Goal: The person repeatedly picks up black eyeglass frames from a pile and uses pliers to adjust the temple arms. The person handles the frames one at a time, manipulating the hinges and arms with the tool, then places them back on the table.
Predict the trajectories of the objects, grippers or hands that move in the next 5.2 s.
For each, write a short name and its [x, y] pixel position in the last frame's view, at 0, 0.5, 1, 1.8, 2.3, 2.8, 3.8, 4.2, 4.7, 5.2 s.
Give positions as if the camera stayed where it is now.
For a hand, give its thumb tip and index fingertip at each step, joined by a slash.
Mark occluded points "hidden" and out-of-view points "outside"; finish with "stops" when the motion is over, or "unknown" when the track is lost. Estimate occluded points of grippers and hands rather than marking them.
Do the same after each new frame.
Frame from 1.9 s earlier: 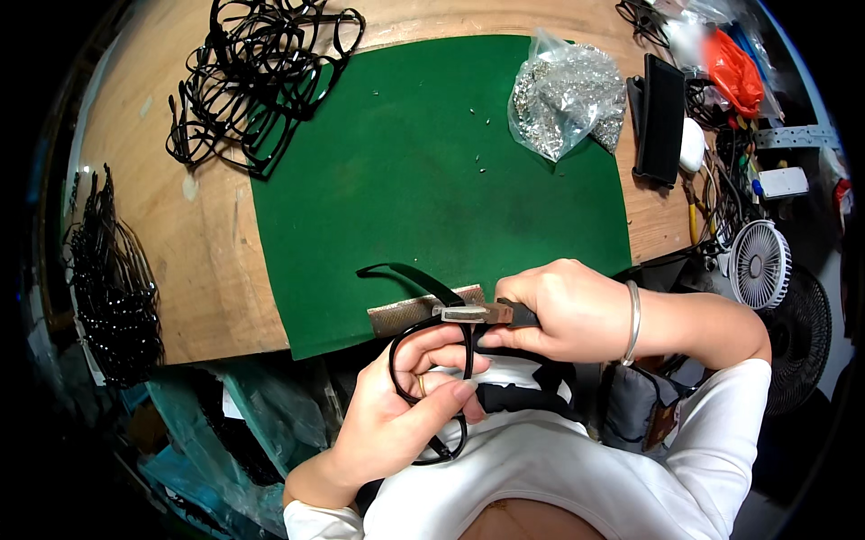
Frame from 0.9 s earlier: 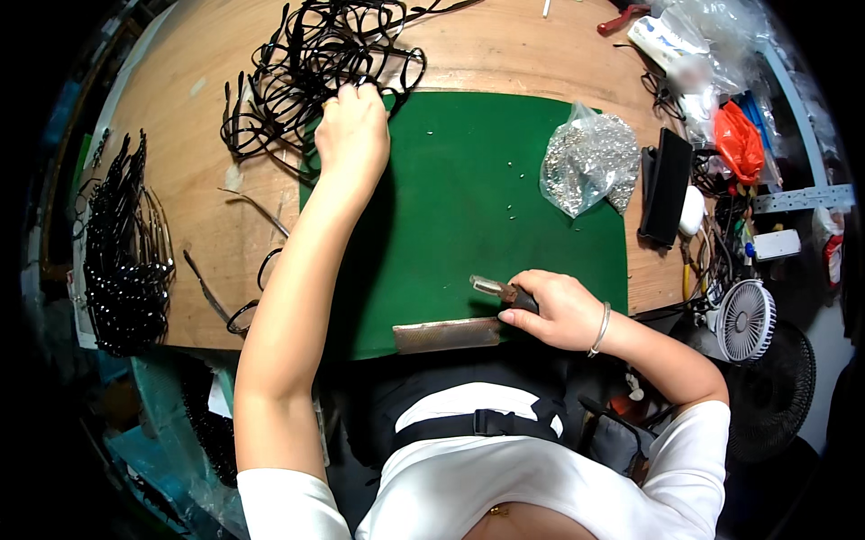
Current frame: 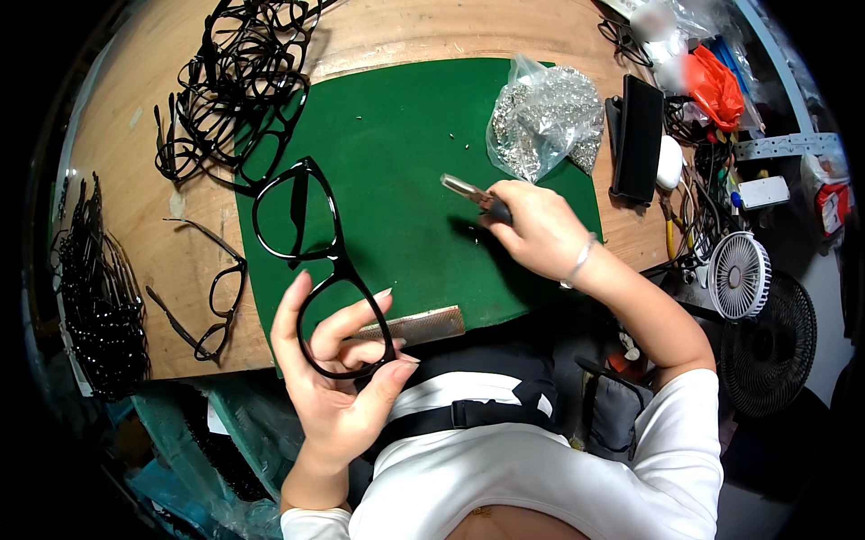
flat-nose pliers with dark handles: [487, 201] [487, 249] [473, 263] [474, 352] [481, 274] [480, 229] [475, 249] [487, 266] [481, 346] [492, 309]
black eyeglass frame: [328, 266] [355, 252] [364, 252] [379, 260] [374, 252] [387, 315] [441, 356] [425, 385] [416, 400] [417, 386]
left hand: [408, 361]/[300, 277] [442, 354]/[323, 259] [445, 331]/[358, 269] [437, 371]/[357, 265] [441, 341]/[365, 253] [443, 401]/[353, 299] [463, 364]/[435, 306] [447, 400]/[429, 321] [440, 415]/[443, 357] [447, 393]/[439, 331]
right hand: [493, 227]/[498, 209] [480, 279]/[484, 263] [446, 319]/[452, 317] [468, 378]/[488, 355] [488, 293]/[499, 236] [496, 246]/[493, 232] [444, 298]/[450, 306] [467, 336]/[464, 319] [480, 377]/[497, 352] [491, 340]/[501, 313]

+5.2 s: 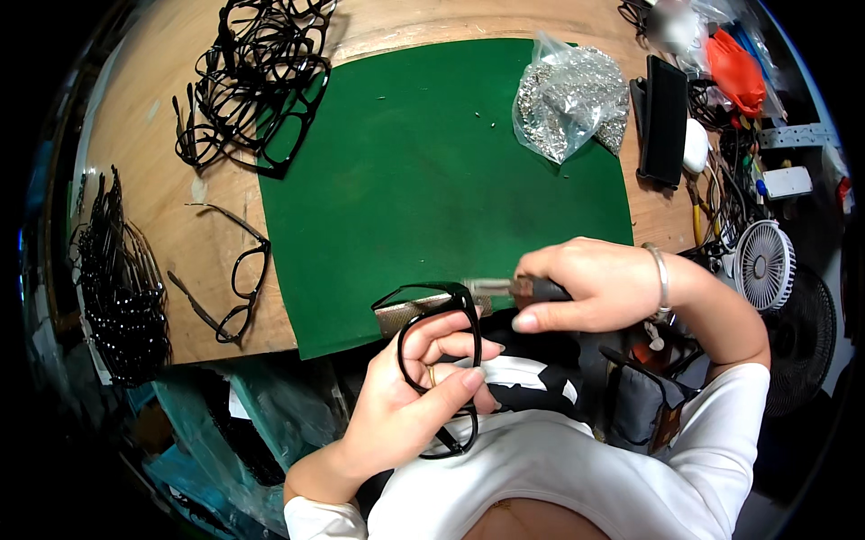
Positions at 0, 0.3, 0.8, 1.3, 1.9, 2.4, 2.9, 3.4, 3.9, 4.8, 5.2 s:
flat-nose pliers with dark handles: [522, 289] [506, 258] [505, 255] [510, 227] [513, 233] [513, 186] [531, 260] [497, 254] [497, 346] [510, 177] [516, 197]
black eyeglass frame: [443, 367] [389, 340] [245, 268] [244, 280] stops
black eyeglass frame: [295, 121] [295, 121] [295, 121] [334, 135] [359, 245] [394, 251] [386, 229] [411, 225] [390, 242] [388, 262] [413, 336]
left hand: [474, 375]/[468, 309] [409, 354]/[389, 293] [252, 273]/[224, 242] [287, 144]/[292, 149] [417, 343]/[327, 268] [468, 360]/[361, 255] [485, 320]/[379, 244] [484, 343]/[385, 235] [458, 364]/[360, 244] [443, 348]/[376, 275] [422, 340]/[437, 339]
right hand: [520, 321]/[531, 294] [499, 285]/[508, 266] [497, 283]/[510, 266] [513, 244]/[512, 218] [526, 242]/[529, 198] [520, 205]/[530, 193] [488, 301]/[496, 292] [477, 320]/[482, 320] [494, 384]/[516, 354] [525, 207]/[528, 194] [517, 221]/[526, 207]

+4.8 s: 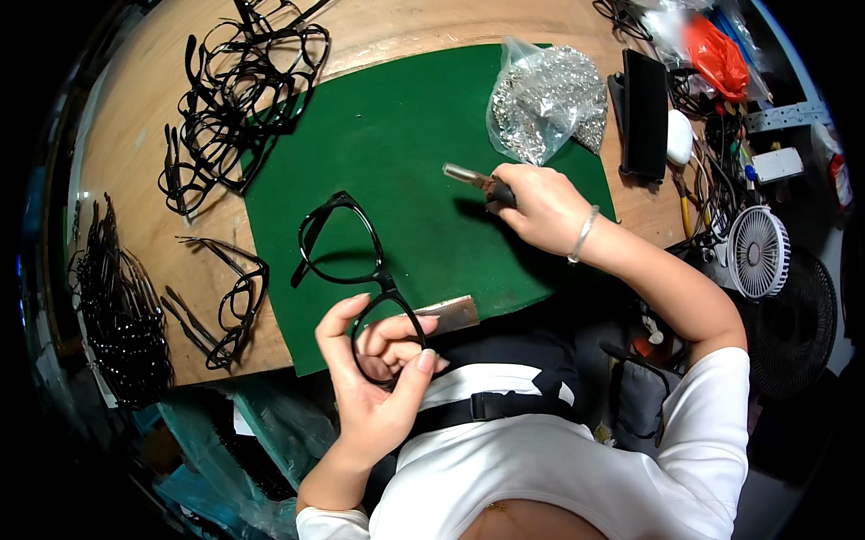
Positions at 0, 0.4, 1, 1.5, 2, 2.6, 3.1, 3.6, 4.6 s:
flat-nose pliers with dark handles: [488, 185] [493, 205] [465, 231] [461, 241] [463, 245] [473, 331] [471, 259] [482, 258] [495, 264]
black eyeglass frame: [369, 281] [394, 349] [434, 350] [425, 363] [414, 373] [411, 390] [404, 379] [242, 301] [240, 285]
left hand: [427, 360]/[357, 294] [404, 354]/[421, 352] [462, 351]/[436, 293] [462, 369]/[440, 302] [443, 386]/[424, 311] [438, 401]/[435, 341] [434, 385]/[426, 322] [279, 308]/[263, 283] [173, 132]/[197, 130]
right hand: [505, 214]/[507, 201] [496, 230]/[504, 215] [438, 283]/[449, 298] [439, 300]/[454, 309] [449, 311]/[451, 307] [470, 359]/[491, 333] [473, 293]/[482, 264] [478, 283]/[486, 258] [502, 285]/[507, 260]

